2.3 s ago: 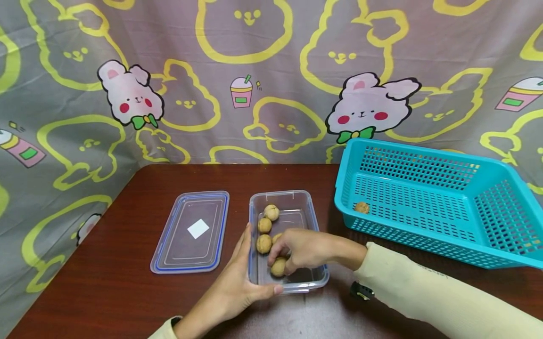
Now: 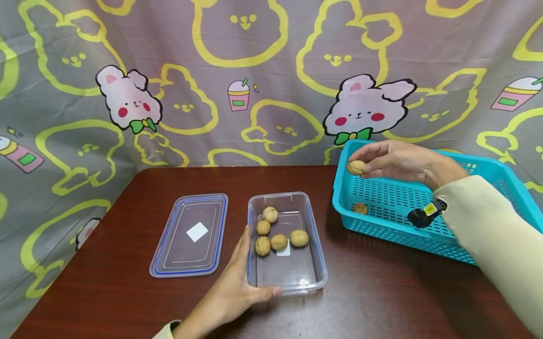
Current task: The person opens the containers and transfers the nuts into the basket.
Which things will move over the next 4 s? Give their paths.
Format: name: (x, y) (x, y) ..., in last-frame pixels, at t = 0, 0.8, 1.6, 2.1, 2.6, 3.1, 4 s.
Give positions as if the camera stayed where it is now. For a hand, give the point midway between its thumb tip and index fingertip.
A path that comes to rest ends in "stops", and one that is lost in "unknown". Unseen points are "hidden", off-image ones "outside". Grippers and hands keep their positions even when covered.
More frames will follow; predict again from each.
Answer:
walnut: (356, 168) (355, 192) stops
right hand: (355, 166) (354, 189) (357, 187) (366, 174) (362, 164) (320, 200) (268, 242)

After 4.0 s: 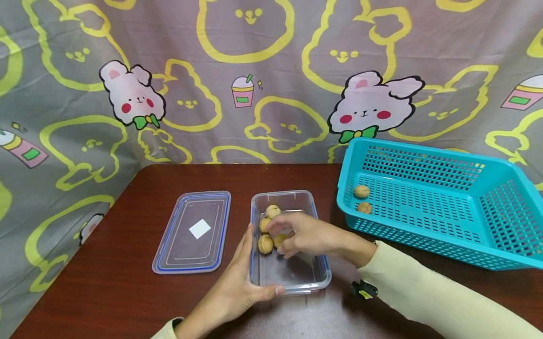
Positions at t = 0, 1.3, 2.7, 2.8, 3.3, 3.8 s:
walnut: (266, 244) (266, 254) (290, 217) (299, 210) (353, 172) (374, 177)
right hand: (271, 241) (266, 258) (289, 218) (298, 212) (354, 171) (374, 177)

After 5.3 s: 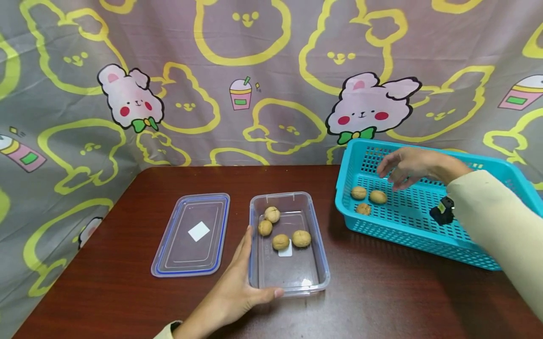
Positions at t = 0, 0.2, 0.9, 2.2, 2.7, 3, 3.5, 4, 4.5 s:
walnut: (281, 242) (281, 242) (281, 242) (279, 242) (273, 246) (268, 249) (264, 250) (263, 251) (265, 245)
right hand: (384, 177) (379, 169) (329, 194) (275, 236) (272, 244) (269, 248) (265, 251) (261, 253) (263, 247)

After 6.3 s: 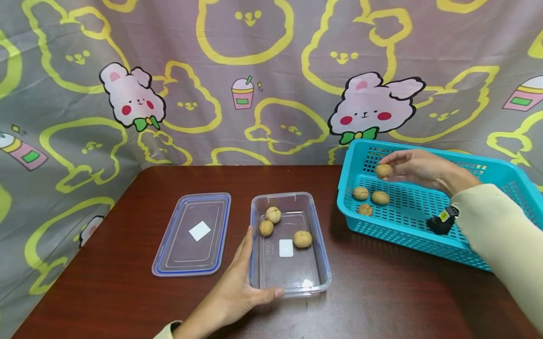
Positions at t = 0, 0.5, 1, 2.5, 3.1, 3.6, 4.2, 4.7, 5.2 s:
walnut: (384, 170) (384, 184) (383, 186) hidden (385, 187) stops
walnut: (302, 239) (302, 239) (302, 239) (302, 239) (302, 239) (293, 241) (284, 244) (273, 251) (267, 254)
right hand: (382, 169) (384, 182) (384, 187) (336, 184) (292, 218) (281, 233) (277, 241) (273, 250) (268, 255)

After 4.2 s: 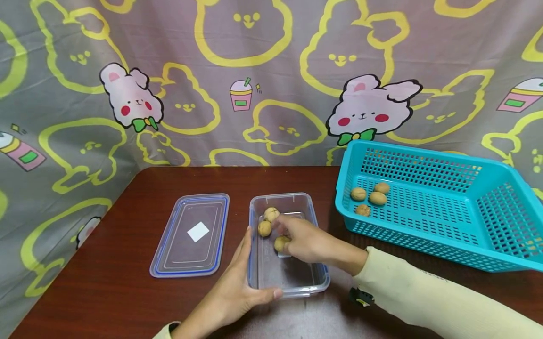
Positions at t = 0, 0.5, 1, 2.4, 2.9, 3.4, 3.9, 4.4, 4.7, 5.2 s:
walnut: (283, 245) (272, 252) (266, 255) (286, 224) (337, 187) (383, 168) (395, 196) (396, 207) (398, 212) (399, 214)
right hand: (276, 241) (272, 251) (267, 255) (285, 223) (336, 185) (385, 165) (395, 194) (396, 207) stops

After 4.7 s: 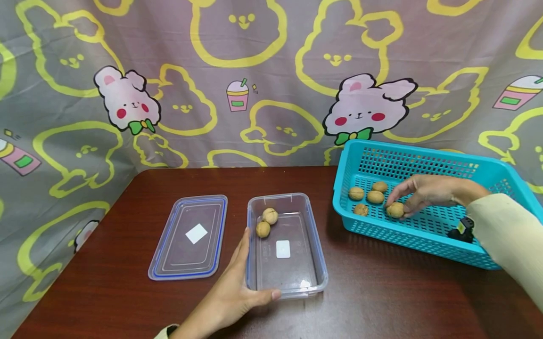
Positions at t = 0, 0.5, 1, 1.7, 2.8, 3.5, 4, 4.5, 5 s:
walnut: (263, 229) (263, 229) (263, 229) (263, 229) (263, 229) (263, 229) (263, 229) (262, 236) (262, 242)
right hand: (396, 209) (397, 207) (398, 197) (372, 178) (301, 210) (270, 229) (264, 231) (263, 238) (263, 242)

